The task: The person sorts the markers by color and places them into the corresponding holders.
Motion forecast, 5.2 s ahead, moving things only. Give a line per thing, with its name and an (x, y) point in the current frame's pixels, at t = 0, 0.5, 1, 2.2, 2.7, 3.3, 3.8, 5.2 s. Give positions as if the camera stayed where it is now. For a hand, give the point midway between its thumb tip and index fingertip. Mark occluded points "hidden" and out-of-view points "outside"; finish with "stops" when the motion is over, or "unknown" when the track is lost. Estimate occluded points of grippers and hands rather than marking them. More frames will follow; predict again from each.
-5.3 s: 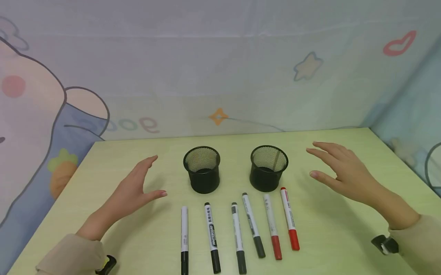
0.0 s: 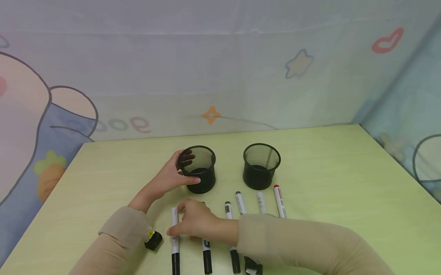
plain white marker with black cap: (175, 241) (173, 242) (184, 239) (185, 238) (185, 239) (189, 235) (189, 228) (194, 207)
right hand: (175, 217) (172, 221) (179, 223) (178, 222) (180, 222) (184, 217) (185, 211) (190, 191)

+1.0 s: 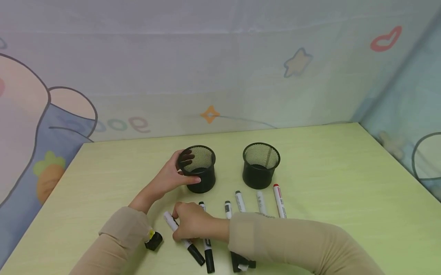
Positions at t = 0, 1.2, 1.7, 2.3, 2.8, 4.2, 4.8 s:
plain white marker with black cap: (184, 238) (185, 238) (185, 239) (189, 235) (189, 228) (194, 207) (197, 198)
right hand: (179, 223) (178, 222) (180, 222) (184, 217) (185, 211) (190, 191) (193, 183)

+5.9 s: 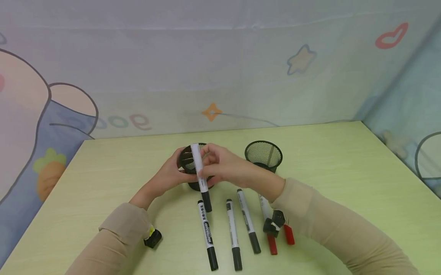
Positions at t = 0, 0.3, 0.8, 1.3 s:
plain white marker with black cap: (202, 179) (202, 176) (203, 171) (206, 165)
right hand: (199, 165) (199, 163) (201, 158) (204, 153)

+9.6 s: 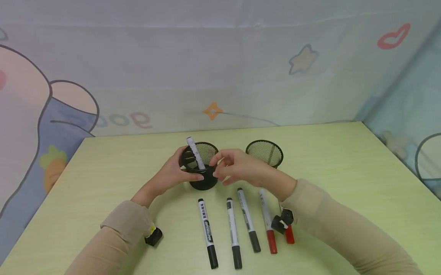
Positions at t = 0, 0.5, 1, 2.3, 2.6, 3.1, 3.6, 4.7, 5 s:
right hand: (213, 168) (211, 180) (206, 192) (202, 205) (201, 207) (200, 211) (200, 211) (195, 209) (194, 207)

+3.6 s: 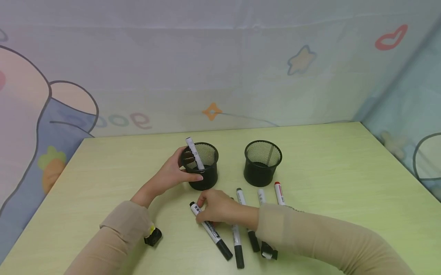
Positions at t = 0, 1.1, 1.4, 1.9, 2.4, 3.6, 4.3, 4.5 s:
black-capped marker with bold black label: (210, 230) (206, 231) (205, 230) (203, 223) (202, 218) (202, 202) (201, 193) (202, 189)
right hand: (199, 211) (195, 209) (193, 207) (192, 201) (192, 194) (195, 178) (195, 170) (196, 167)

